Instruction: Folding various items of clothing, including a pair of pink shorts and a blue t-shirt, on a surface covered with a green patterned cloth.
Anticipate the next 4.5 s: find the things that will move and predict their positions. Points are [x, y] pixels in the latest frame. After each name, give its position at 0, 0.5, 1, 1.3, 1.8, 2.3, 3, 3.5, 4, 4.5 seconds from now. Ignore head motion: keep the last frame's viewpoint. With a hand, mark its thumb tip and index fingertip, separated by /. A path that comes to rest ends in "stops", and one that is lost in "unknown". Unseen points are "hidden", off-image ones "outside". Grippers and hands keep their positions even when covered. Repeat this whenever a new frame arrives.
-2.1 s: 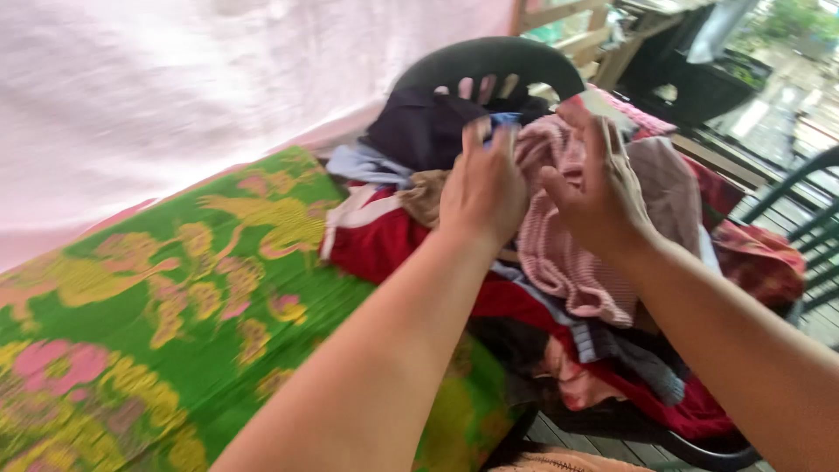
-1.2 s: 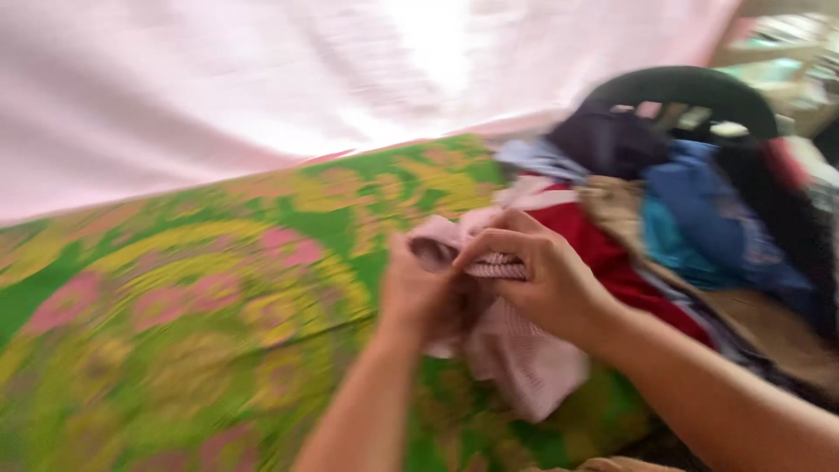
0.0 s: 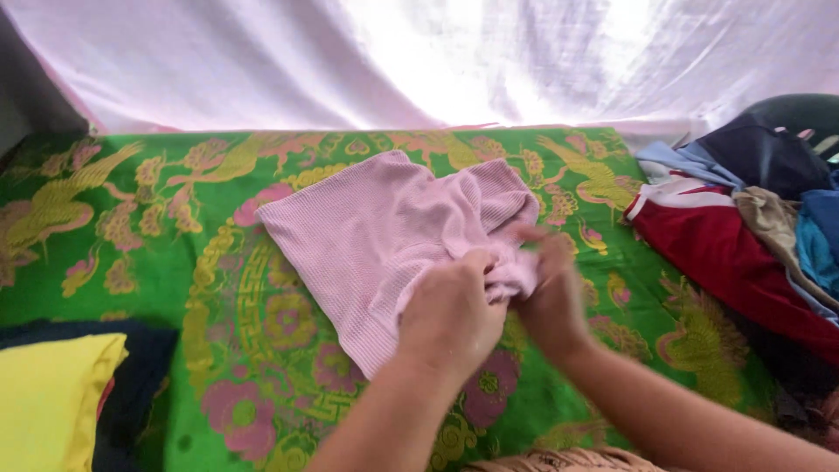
pink ribbed shorts: [400, 249] [425, 279] [464, 0] [428, 125] [436, 219] [435, 274] [435, 274] [435, 274] [434, 273] [512, 238]
left hand: [493, 287]/[489, 257] [386, 242]/[375, 217] outside [346, 229]/[351, 207] [374, 334]/[368, 304] [411, 270]/[390, 247] [356, 216]/[336, 187] [369, 272]/[342, 242] [303, 282]/[252, 278] [446, 177]/[427, 171]
right hand: [494, 277]/[517, 231] [535, 361]/[530, 357] [644, 33]/[633, 29] [555, 206]/[524, 193] [550, 303]/[533, 292] [571, 234]/[572, 211] [477, 292]/[474, 244] [432, 312]/[433, 251] [423, 389]/[401, 356] [572, 219]/[533, 227]

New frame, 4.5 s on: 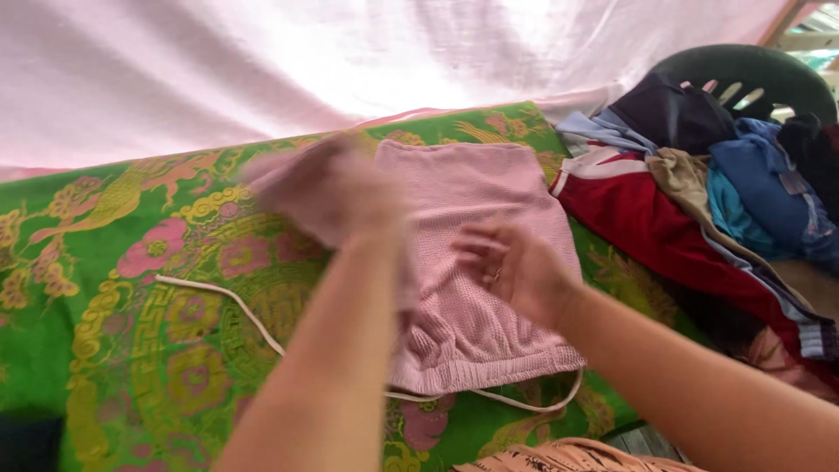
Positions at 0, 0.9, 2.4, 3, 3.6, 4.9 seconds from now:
pink ribbed shorts: [439, 249] [462, 258] [473, 275] [470, 261] [470, 261] [488, 243]
left hand: [361, 192]/[339, 189] [422, 302]/[397, 287] [549, 403]/[581, 374] [393, 342]/[392, 321] [325, 383]/[323, 374] [424, 266]/[412, 220]
right hand: [497, 220]/[461, 231] [487, 259]/[467, 267] [530, 212]/[525, 183] [418, 325]/[408, 272] [388, 401]/[365, 359] [564, 233]/[554, 215]

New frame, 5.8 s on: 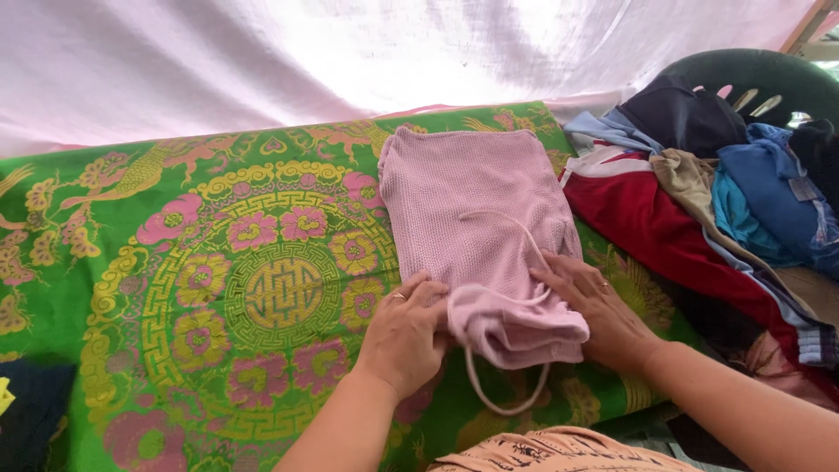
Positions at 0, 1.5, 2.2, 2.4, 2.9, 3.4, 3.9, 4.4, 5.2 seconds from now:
pink ribbed shorts: [482, 243] [477, 223] [475, 228] [469, 221] [479, 229] [482, 226] [476, 227] [496, 286] [492, 270]
left hand: [442, 337]/[454, 314] [426, 289]/[411, 253] [436, 283]/[409, 242] [439, 266]/[418, 214] [437, 289]/[438, 246] [474, 344]/[481, 258] [436, 280]/[460, 260] [425, 332]/[456, 315] [416, 267]/[394, 237]
right hand: [552, 331]/[536, 270] [555, 303]/[527, 249] [528, 221]/[548, 168] [523, 236]/[541, 193] [541, 251]/[540, 221] [530, 353]/[491, 259] [564, 301]/[488, 244] [609, 323]/[543, 304] [582, 254]/[578, 231]

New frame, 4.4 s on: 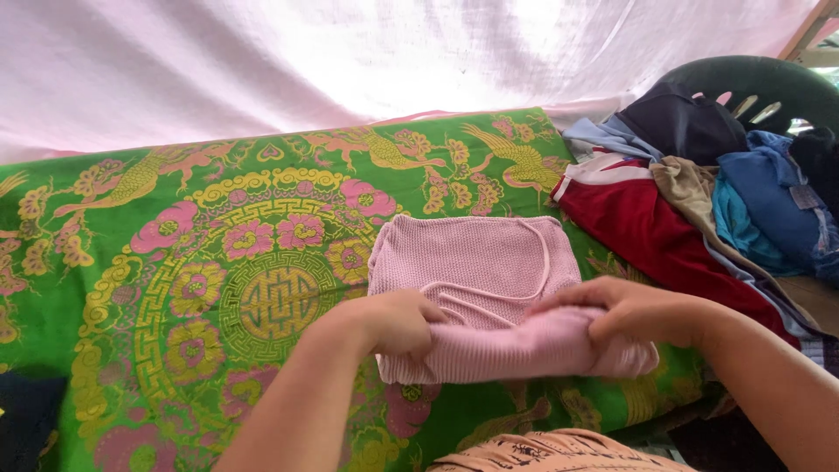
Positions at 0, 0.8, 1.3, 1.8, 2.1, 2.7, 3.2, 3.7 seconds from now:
pink ribbed shorts: [488, 304] [484, 286] [465, 261] [465, 269] [462, 272] [462, 272] [467, 281] [388, 313]
left hand: [414, 353]/[446, 333] [405, 284]/[383, 253] [379, 259]/[355, 228] [377, 250]/[350, 241] [410, 228]/[378, 185] [430, 287]/[365, 241] [423, 309]/[369, 251] [345, 350]/[308, 275]
right hand: [603, 344]/[536, 321] [576, 270]/[572, 245] [528, 217]/[528, 224] [514, 211]/[509, 217] [479, 196]/[488, 163] [493, 249]/[499, 220] [501, 251]/[526, 213] [455, 267]/[505, 234]

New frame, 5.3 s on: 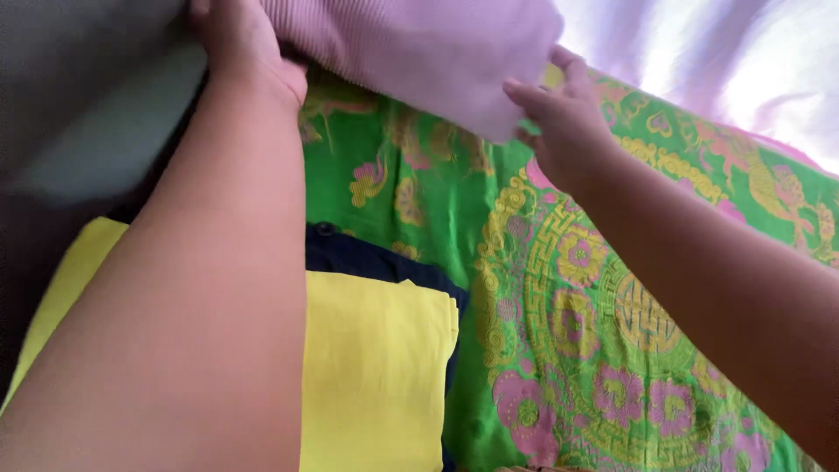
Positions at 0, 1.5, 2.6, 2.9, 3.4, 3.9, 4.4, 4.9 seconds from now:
pink ribbed shorts: [406, 46] [457, 53] stops
blue t-shirt: hidden hidden outside outside outside outside outside [749, 318]
left hand: outside [610, 377]/[620, 322] outside outside outside outside outside [837, 432]/outside
right hand: [511, 89]/[545, 50] [634, 424]/[638, 368] outside outside outside outside outside outside

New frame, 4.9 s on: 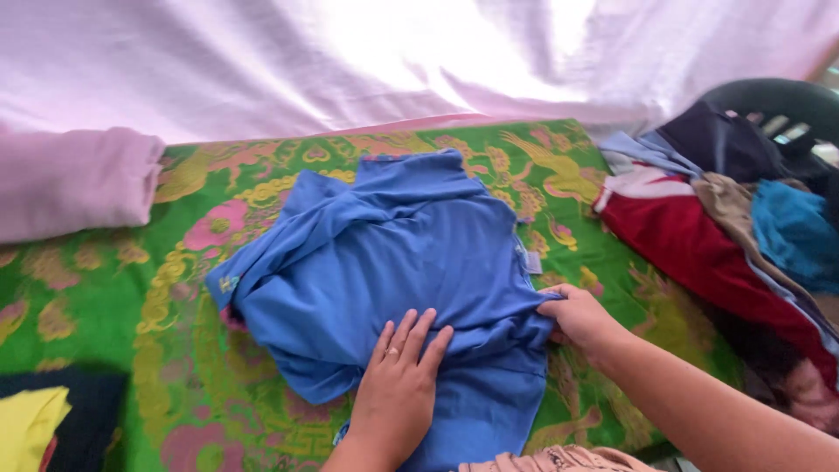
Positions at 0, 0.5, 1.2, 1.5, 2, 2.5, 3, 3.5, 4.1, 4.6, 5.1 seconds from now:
blue t-shirt: [400, 282] [384, 306] [444, 262] [453, 267] [434, 238] [430, 227] [413, 233] [396, 314] [406, 320] [401, 279] [401, 279]
left hand: [427, 364]/[444, 325] [287, 298]/[260, 262] [329, 150]/[303, 122] [369, 252]/[316, 210] [242, 78]/[214, 69] [365, 252]/[375, 232] [375, 311]/[353, 265] [347, 396]/[317, 370] [337, 267]/[327, 232] [343, 227]/[306, 147] [410, 313]/[406, 271]
right hand: [538, 303]/[536, 295] [456, 236]/[458, 205] [555, 187]/[555, 168] [521, 289]/[523, 238] [498, 308]/[505, 298] [531, 301]/[537, 293] [588, 266]/[588, 264] [567, 329]/[582, 332] [503, 217]/[530, 186] [505, 198]/[494, 153] [510, 305]/[497, 269]

